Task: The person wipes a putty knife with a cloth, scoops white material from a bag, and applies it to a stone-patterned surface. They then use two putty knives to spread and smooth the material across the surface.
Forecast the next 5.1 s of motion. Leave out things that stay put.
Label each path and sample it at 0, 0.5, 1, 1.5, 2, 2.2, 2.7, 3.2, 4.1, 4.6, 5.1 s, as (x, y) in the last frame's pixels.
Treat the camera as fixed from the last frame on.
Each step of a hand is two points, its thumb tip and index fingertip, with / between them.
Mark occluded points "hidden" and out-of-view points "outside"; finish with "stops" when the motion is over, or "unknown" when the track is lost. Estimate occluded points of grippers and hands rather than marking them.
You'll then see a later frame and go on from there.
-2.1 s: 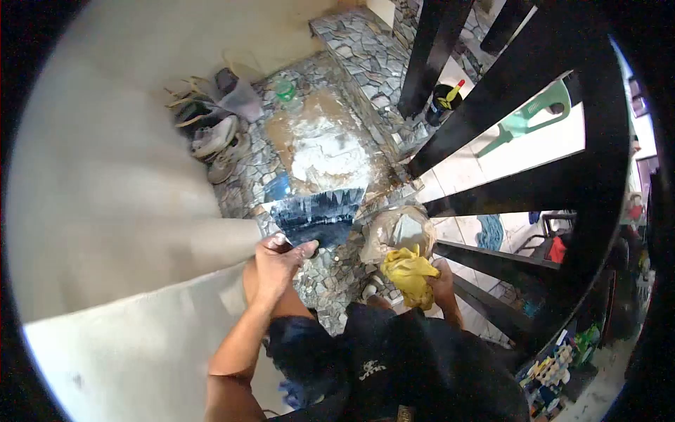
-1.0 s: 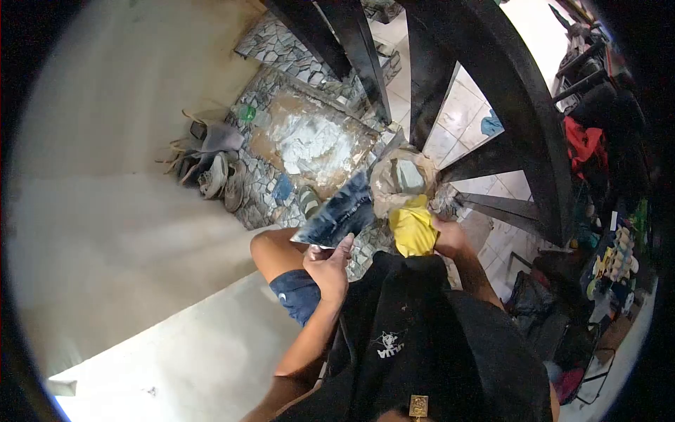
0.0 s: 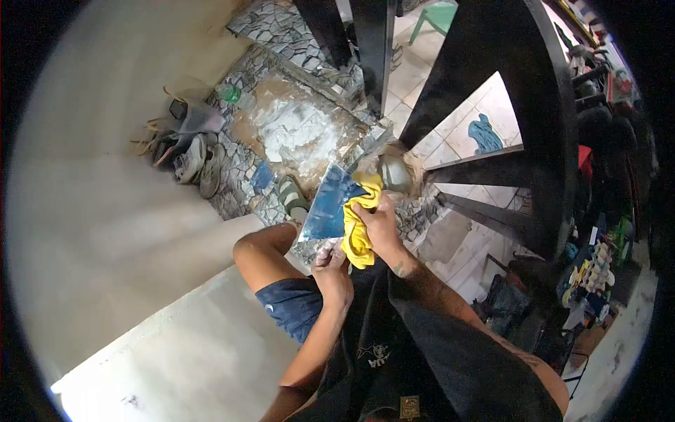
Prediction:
blue steel putty knife: (329, 205) (322, 186) (293, 199) (270, 199) (259, 200) (248, 196) (278, 187) (277, 192) (259, 162) (271, 132) (289, 111)
yellow cloth: (360, 222) (345, 221) (347, 162) (305, 197) (299, 181) (323, 216) (308, 193) (314, 178) (343, 201) (318, 163) (307, 151)
left hand: (340, 245)/(338, 240) (332, 223)/(334, 221) (297, 227)/(310, 223) (281, 225)/(291, 226) (270, 224)/(278, 220) (251, 215)/(256, 211) (294, 209)/(287, 208) (292, 207)/(289, 221) (266, 184)/(258, 178) (280, 154)/(274, 158) (281, 140)/(282, 145)
right hand: (352, 201)/(356, 194) (338, 193)/(339, 191) (322, 217)/(327, 212) (311, 234)/(296, 220) (308, 224)/(290, 210) (335, 210)/(318, 186) (329, 213)/(309, 193) (320, 204)/(305, 186) (372, 164)/(352, 165) (323, 148)/(316, 145) (305, 136)/(301, 128)

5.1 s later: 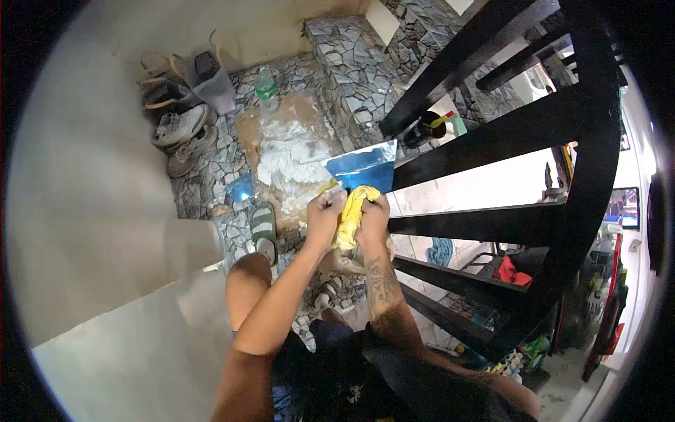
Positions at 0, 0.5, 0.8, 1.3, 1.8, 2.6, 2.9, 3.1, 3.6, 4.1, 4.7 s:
blue steel putty knife: (365, 169) (344, 170) (354, 171) (366, 182) (388, 186) (346, 173) (345, 172) (360, 177) (369, 186) (356, 192) (364, 169)
yellow cloth: (353, 214) (338, 209) (340, 211) (333, 212) (332, 215) (321, 194) (318, 195) (326, 190) (323, 189) (325, 192) (342, 225)
left hand: (346, 194)/(341, 198) (346, 197)/(344, 196) (350, 198)/(345, 195) (332, 186)/(327, 196) (328, 188)/(331, 188) (356, 211)/(347, 190) (356, 205)/(349, 183) (353, 201)/(349, 183) (341, 188)/(338, 172) (324, 180)/(320, 180) (344, 187)/(346, 187)
right hand: (360, 199)/(361, 189) (347, 211)/(345, 206) (381, 208)/(374, 207) (360, 206)/(365, 201) (384, 207)/(382, 210) (344, 211)/(343, 199) (344, 212)/(344, 198) (353, 207)/(354, 192) (362, 214)/(364, 202) (358, 221)/(360, 211) (361, 195)/(362, 185)

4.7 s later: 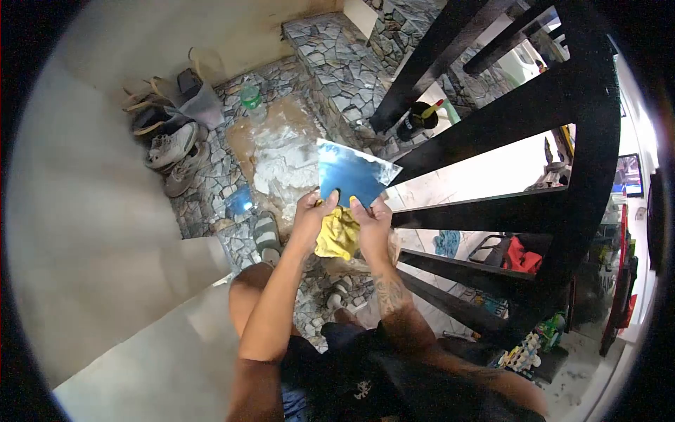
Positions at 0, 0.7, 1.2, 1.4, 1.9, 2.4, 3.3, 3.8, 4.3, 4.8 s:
blue steel putty knife: (353, 174) (302, 168) (312, 160) (306, 164) (304, 173) (336, 182) (337, 193) (331, 191) (291, 191) (298, 193)
yellow cloth: (337, 233) (373, 224) (375, 272) (367, 280) (365, 257) (345, 231) (356, 221) (348, 220) (356, 244) (330, 265)
left hand: (336, 195)/(337, 195) (286, 175)/(287, 181) (295, 173)/(306, 176) (293, 178)/(293, 177) (307, 191)/(296, 183) (329, 202)/(322, 208) (335, 216)/(332, 219) (328, 216)/(328, 215) (286, 208)/(280, 211) (289, 195)/(289, 194)
right hand: (354, 201)/(354, 190) (387, 230)/(377, 209) (389, 256)/(369, 250) (375, 272)/(365, 262) (376, 241)/(374, 223) (343, 216)/(354, 198) (356, 214)/(355, 196) (350, 214)/(348, 194) (355, 227)/(360, 214) (328, 254)/(329, 254)

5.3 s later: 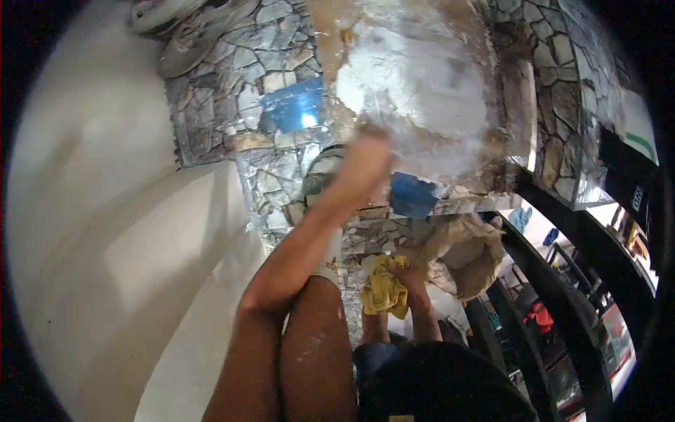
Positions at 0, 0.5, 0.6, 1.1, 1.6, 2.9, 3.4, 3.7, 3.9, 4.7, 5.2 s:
blue steel putty knife: (294, 105) (297, 102) (298, 103) (250, 85) (324, 164) (256, 120) (317, 115) stops
yellow cloth: (385, 286) (361, 314) (361, 312) (372, 293) (370, 250) (333, 218) (339, 213) (325, 202) (320, 205) stops
left hand: (392, 164)/(383, 150) (306, 128)/(300, 92) (306, 127)/(300, 90) (242, 99)/(231, 84) (317, 176)/(312, 157) (269, 135)/(261, 118) (338, 207)/(327, 179) (295, 192)/(298, 181) (300, 182)/(297, 185) (320, 131)/(276, 130) (313, 130)/(287, 129)
right hand: (388, 266)/(391, 256) (373, 282)/(376, 272) (375, 280)/(378, 270) (380, 275)/(383, 264) (385, 241)/(401, 221) (335, 195)/(335, 186) (340, 194)/(344, 184) (314, 198)/(323, 188) (311, 217)/(322, 205) (328, 212)/(342, 208) (327, 210)/(341, 206)

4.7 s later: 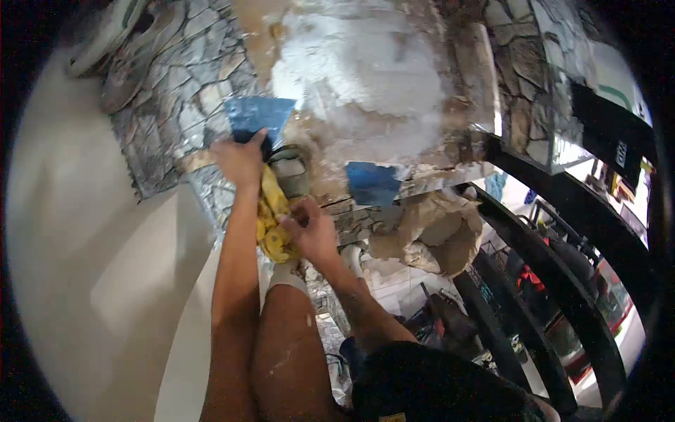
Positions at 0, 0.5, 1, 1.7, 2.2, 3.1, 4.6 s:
blue steel putty knife: (259, 118) (262, 118) (307, 142) (355, 188) (365, 199) (357, 197) (368, 199)
yellow cloth: (274, 219) (271, 215) (310, 224) stops
left hand: (264, 135)/(221, 143) (258, 135)/(233, 140) (292, 167)/(289, 159) (331, 191)/(323, 181) (341, 201)/(340, 194) (331, 202)/(325, 193) (341, 202)/(339, 194)
right hand: (283, 219)/(298, 212) (282, 218)/(296, 210) (323, 202)/(334, 186) (437, 250)/(440, 248) (418, 230)/(422, 228) (427, 230)/(429, 223) (413, 227)/(422, 213)

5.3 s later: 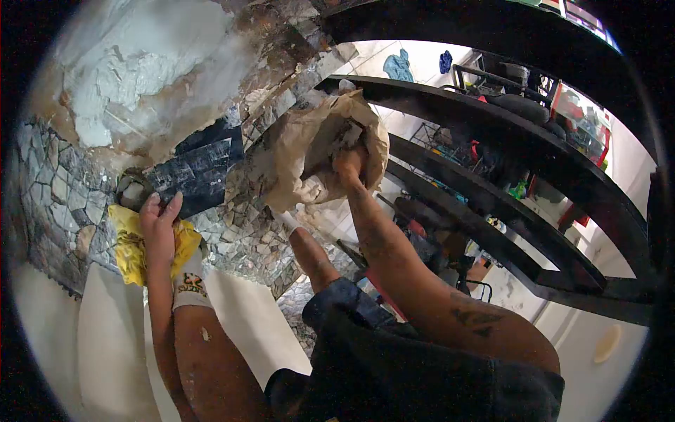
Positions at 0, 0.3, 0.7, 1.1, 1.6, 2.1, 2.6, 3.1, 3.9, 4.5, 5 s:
blue steel putty knife: (193, 174) (191, 178) (191, 178) (190, 181) (191, 183) (191, 182) (193, 182) (192, 182) (179, 186) (171, 189) (176, 184)
powder-coated scraper: (346, 137) (346, 133) (342, 134) (340, 135) (337, 136) (334, 137) (336, 151) (343, 156) (233, 73) (178, 37) (204, 33)
left hand: (177, 196)/(175, 192) (176, 195)/(173, 190) (176, 195)/(175, 190) (177, 196)/(175, 191) (176, 199)/(174, 192) (177, 198)/(175, 194) (179, 198)/(176, 196) (177, 198)/(175, 196) (166, 204)/(164, 200) (158, 208)/(159, 199) (163, 203)/(161, 196)
right hand: (334, 144)/(348, 133) (329, 142)/(341, 130) (323, 141)/(334, 128) (321, 133)/(332, 118) (324, 136)/(336, 122) (334, 140)/(345, 127) (346, 146)/(344, 140) (349, 152)/(348, 148) (252, 64)/(256, 60) (176, 30)/(189, 10) (207, 28)/outside

